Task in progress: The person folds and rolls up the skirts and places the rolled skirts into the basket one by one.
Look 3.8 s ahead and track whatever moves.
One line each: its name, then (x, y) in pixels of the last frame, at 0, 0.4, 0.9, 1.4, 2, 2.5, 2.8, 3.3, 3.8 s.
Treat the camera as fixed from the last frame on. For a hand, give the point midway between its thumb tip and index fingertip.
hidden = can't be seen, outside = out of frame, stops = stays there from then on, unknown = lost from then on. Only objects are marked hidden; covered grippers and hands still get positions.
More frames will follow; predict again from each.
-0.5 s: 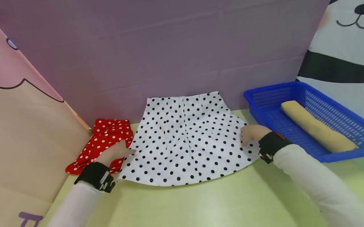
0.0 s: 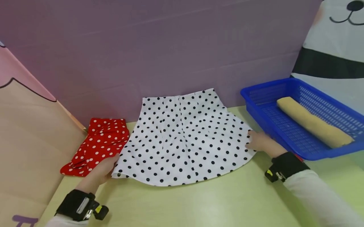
white skirt with black polka dots: (184, 140) (184, 140) (182, 143) (183, 155) (184, 162) stops
left hand: (121, 156) (118, 151) (109, 162) (119, 171) (122, 175) (108, 177) (109, 178) (112, 179) unknown
right hand: (250, 140) (255, 137) (259, 146) (249, 155) (240, 164) (229, 139) (222, 126) (220, 121) (221, 118)

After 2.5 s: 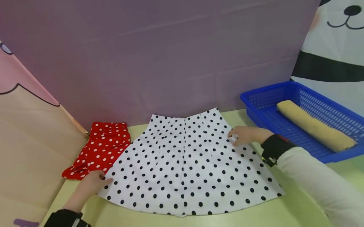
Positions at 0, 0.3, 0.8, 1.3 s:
right hand: (230, 142) (223, 129) (221, 124) (222, 121)

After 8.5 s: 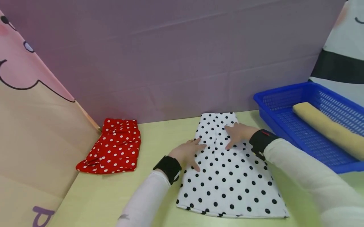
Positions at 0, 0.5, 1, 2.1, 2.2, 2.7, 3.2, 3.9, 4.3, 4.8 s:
white skirt with black polka dots: (226, 166) (222, 167) (219, 165) (212, 153) (212, 153) (212, 150) (207, 148) (208, 151) (210, 153) (213, 155)
left hand: (205, 157) (203, 156) (201, 162) (206, 168) (199, 165) (175, 155) (172, 169) (183, 189) (197, 199) (216, 205)
right hand: (226, 136) (224, 151) (224, 159) (216, 145) (219, 147) (219, 173) (233, 161) (242, 149) (243, 142) (249, 133)

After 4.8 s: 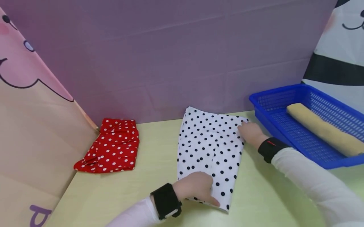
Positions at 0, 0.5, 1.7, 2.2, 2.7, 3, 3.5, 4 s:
left hand: (213, 201) (224, 197) (212, 197) (213, 195) (210, 196) (210, 193) (205, 187) (200, 184)
right hand: (245, 133) (235, 137) (231, 157) (232, 157) (229, 195) (226, 202) (231, 196) (230, 181)

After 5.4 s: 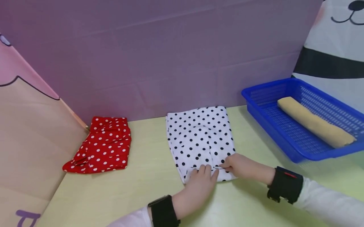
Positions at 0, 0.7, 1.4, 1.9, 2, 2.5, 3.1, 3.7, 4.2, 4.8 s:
white skirt with black polka dots: (201, 144) (201, 139) (197, 139) (197, 139) (197, 139) (197, 136) (195, 137) (196, 139) (198, 141) (195, 142)
left hand: (214, 177) (205, 170) (209, 164) (208, 161) (206, 161) (208, 160) (208, 153) (201, 161) (202, 157) (203, 169)
right hand: (223, 170) (223, 166) (223, 165) (219, 159) (219, 159) (217, 158) (214, 158) (212, 160) (216, 165) (214, 166)

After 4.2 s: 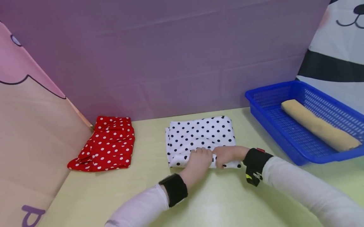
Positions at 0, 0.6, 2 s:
white skirt with black polka dots: (201, 141) (198, 143) (198, 148)
left hand: (205, 157) (206, 169) (200, 164)

